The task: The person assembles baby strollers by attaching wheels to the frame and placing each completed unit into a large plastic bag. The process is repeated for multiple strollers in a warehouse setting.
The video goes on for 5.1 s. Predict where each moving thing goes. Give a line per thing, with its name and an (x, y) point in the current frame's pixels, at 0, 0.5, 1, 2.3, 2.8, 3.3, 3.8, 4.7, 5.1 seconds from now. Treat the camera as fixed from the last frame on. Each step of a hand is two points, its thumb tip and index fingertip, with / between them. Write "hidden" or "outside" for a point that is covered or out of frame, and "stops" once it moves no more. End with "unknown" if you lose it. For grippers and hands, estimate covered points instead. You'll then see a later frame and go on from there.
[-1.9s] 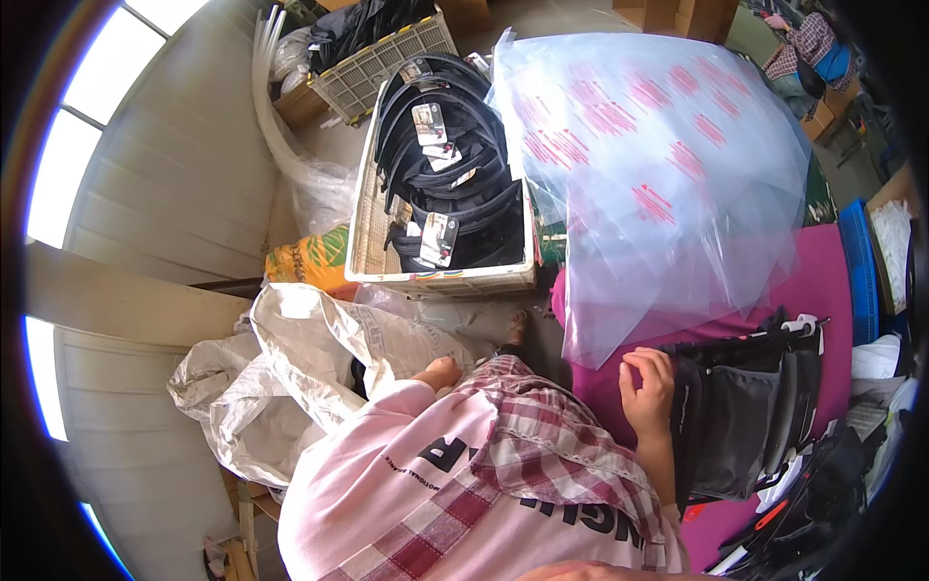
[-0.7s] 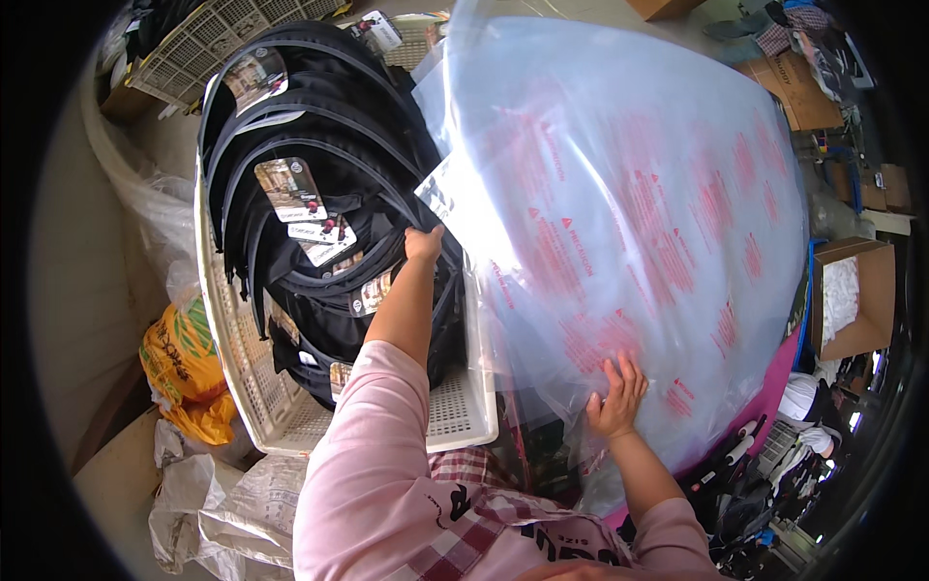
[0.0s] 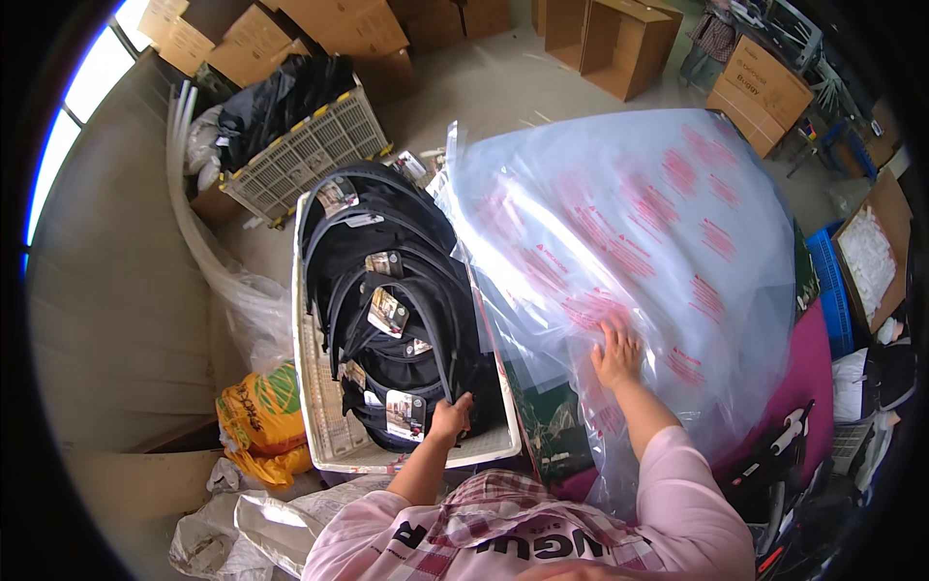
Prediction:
black stroller canopy with tag: (417, 322) (519, 331) hidden outside (709, 580) (703, 556) (704, 556) (715, 568) (715, 568)
left hand: (470, 394)/(470, 406) (621, 456)/(619, 449) (665, 519)/(682, 489) (757, 556)/(779, 511) (747, 532)/(750, 511) (734, 507)/(742, 495) (690, 551)/(710, 542) outside outside
right hand: (597, 348)/(604, 324) (642, 463)/(630, 421) unknown

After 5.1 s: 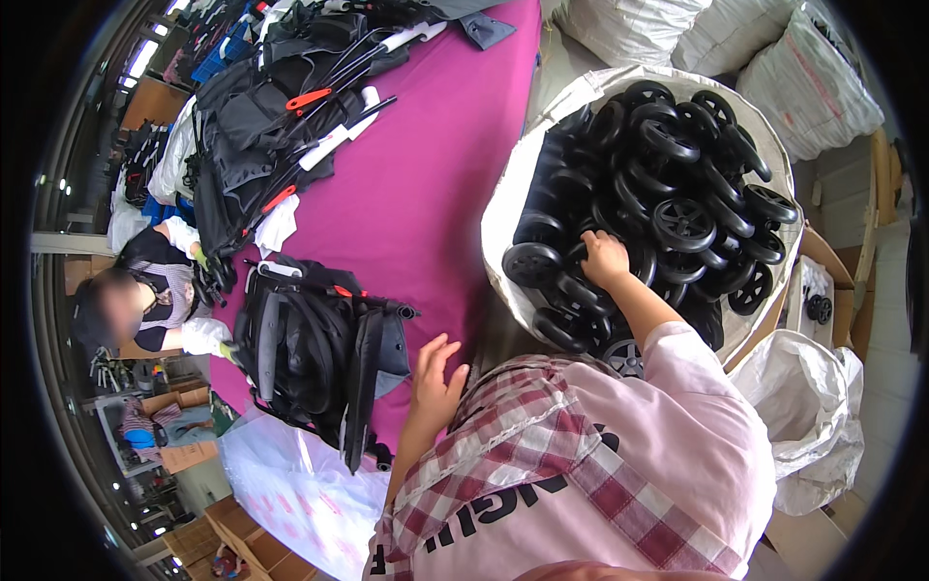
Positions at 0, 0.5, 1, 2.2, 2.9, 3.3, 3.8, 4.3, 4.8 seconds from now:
folded black stroller with white joints: (312, 356) (312, 356) (312, 356) (312, 356) (312, 356) (312, 356) (312, 356) (312, 356) (288, 382)
black spoked stroller wheel: hidden hidden hidden (307, 460) (274, 363) (271, 359) (254, 365) (257, 375) (257, 375)
black spoked stroller wheel: hidden hidden (540, 245) (263, 433) (275, 329) (268, 314) (255, 334) stops
left hand: (464, 369)/(456, 345) (470, 354)/(462, 331) (477, 386)/(465, 367) (326, 440)/(315, 428) (288, 369)/(278, 382) (286, 364)/(273, 372) (300, 339)/(275, 335) (307, 368)/(277, 361) (340, 435)/(310, 430)
right hand: (584, 263)/(587, 241) (564, 189)/(548, 172) (542, 263)/(542, 234) (310, 384)/(278, 354) (292, 304)/(271, 290) (288, 280)/(279, 282) (311, 297)/(299, 268) (312, 329)/(302, 296) (289, 348)/(275, 331)

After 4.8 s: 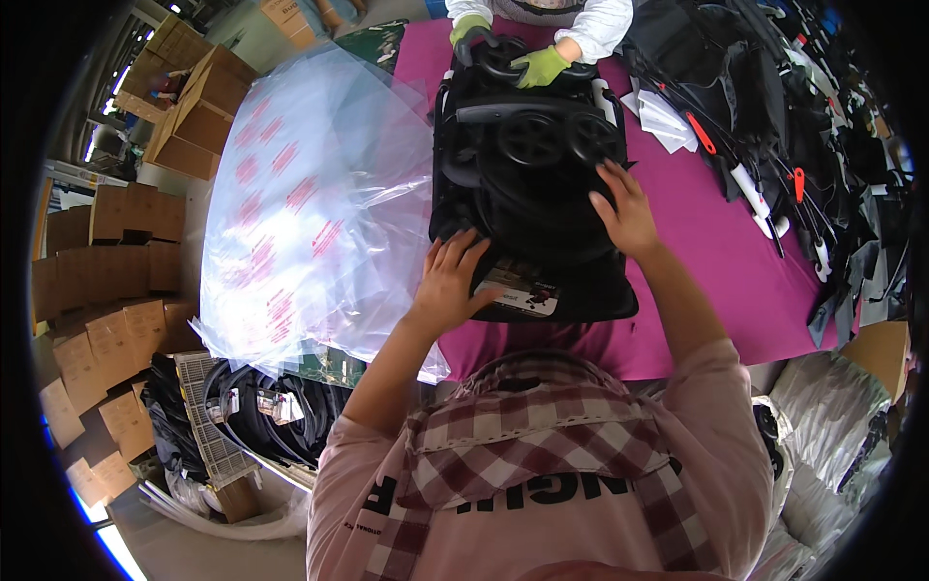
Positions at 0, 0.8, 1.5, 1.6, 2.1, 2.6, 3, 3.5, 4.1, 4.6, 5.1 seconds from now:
folded black stroller with white joints: (530, 186) (534, 179) (528, 166) stops
clear plastic bag with red print: (327, 225) (327, 225) (336, 236) (337, 236) (328, 248) (300, 264) (313, 254) (330, 255) (304, 252) (333, 245) (303, 260)
left hand: (495, 289)/(485, 242) (463, 271)/(445, 243) (422, 279)/(409, 253) (414, 271)/(406, 254) (417, 299)/(411, 296) (313, 247)/(318, 253) (357, 279)/(358, 277) (378, 295)/(359, 278) (349, 269)/(347, 258) (353, 270)/(338, 260) (319, 248)/(316, 251)
right hand: (593, 198)/(603, 169) (612, 274)/(619, 245) (610, 356)/(610, 357) (585, 383)/(590, 380) (555, 353)/(561, 349) (444, 339)/(442, 301) (450, 300)/(443, 290) (460, 338)/(455, 319) (433, 341)/(436, 323) (444, 343)/(449, 333) (429, 337)/(434, 327)

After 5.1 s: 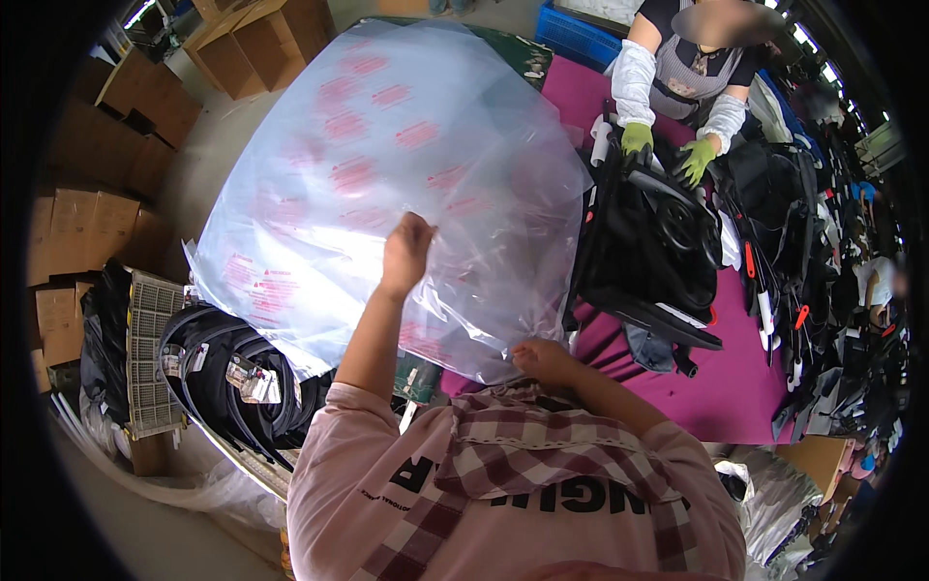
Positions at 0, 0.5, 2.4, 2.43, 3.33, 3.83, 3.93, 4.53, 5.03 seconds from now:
clear plastic bag with red print: (436, 240) (409, 276) (465, 278) (465, 279) (444, 307) (417, 363) (412, 368) (425, 403) (438, 391)
left hand: (432, 231)/(424, 233) (469, 319)/(463, 319) (502, 381)/(496, 374) (512, 384)/(506, 378) (483, 409)/(478, 408) (385, 416)/(352, 401) (450, 384)/(421, 355) (523, 430)/(528, 422) (528, 434)/(539, 411)
right hand: (515, 364)/(514, 355) (489, 310)/(492, 288) (565, 360)/(554, 366) (559, 364)/(547, 370) (529, 361)/(527, 374) (515, 401)/(514, 403) (520, 400)/(519, 401) (491, 323)/(496, 331) (503, 369)/(517, 361)

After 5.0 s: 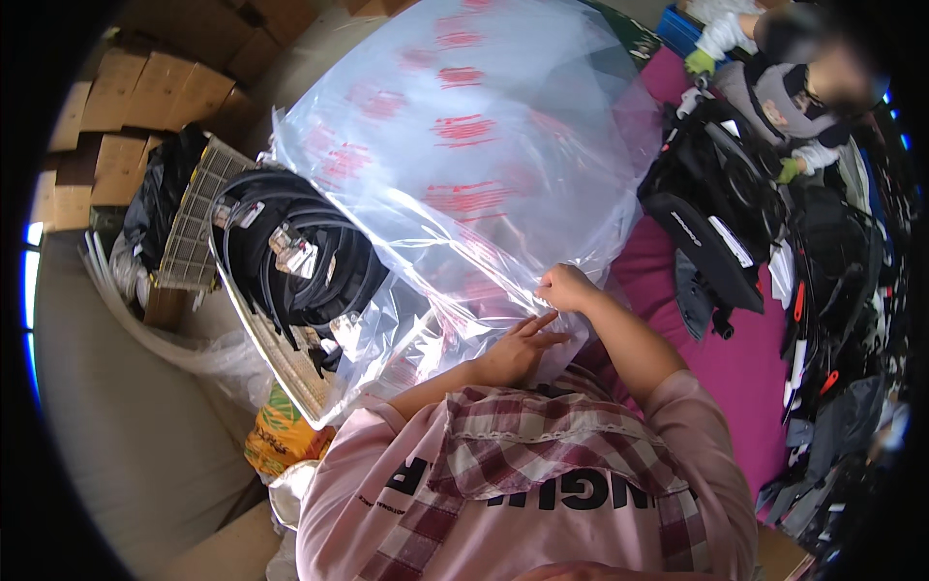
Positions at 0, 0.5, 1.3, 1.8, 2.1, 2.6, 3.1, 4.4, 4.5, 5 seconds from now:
clear plastic bag with red print: (464, 290) (510, 300) (524, 312) (494, 297) (320, 273) (303, 199) (537, 181) (699, 218) (684, 219) (672, 206)
left hand: (533, 365)/(552, 346) (526, 320)/(522, 329) (386, 328)/(393, 319) (412, 320)/(412, 320) (205, 376)/(193, 371) (303, 285)/(298, 272) (471, 109)/(483, 49) (706, 95)/(695, 76) (709, 96)/(691, 80) (732, 89)/(711, 72)
right hand: (533, 295)/(550, 294) (551, 321)/(575, 326) (652, 281)/(667, 273) (570, 229)/(566, 221) (342, 113)/(336, 106) (470, 101)/(473, 93) (504, 321)/(514, 302) (753, 262)/(751, 262) (754, 254)/(741, 256) (705, 253)/(704, 254)

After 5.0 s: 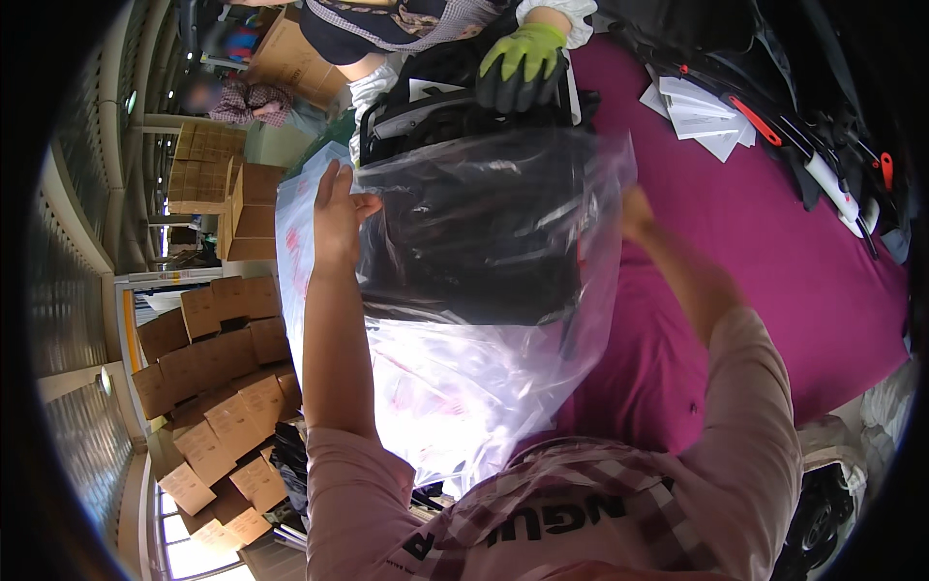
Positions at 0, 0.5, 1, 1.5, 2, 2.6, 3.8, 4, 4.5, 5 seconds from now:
clear plastic bag with red print: (472, 298) (451, 281) stops
left hand: (340, 172)/(336, 166) (393, 347)/(378, 315) (590, 432)/(603, 412) (603, 393)/(603, 379) (589, 405)/(582, 402) (601, 400)/(599, 405) (811, 187)/(794, 194) (841, 197)/(832, 217) (851, 330)/(831, 309) (584, 400)/(607, 388)
right hand: (609, 207)/(613, 204) (609, 344)/(609, 340) (673, 419)/(677, 413) (791, 347)/(786, 342) unknown

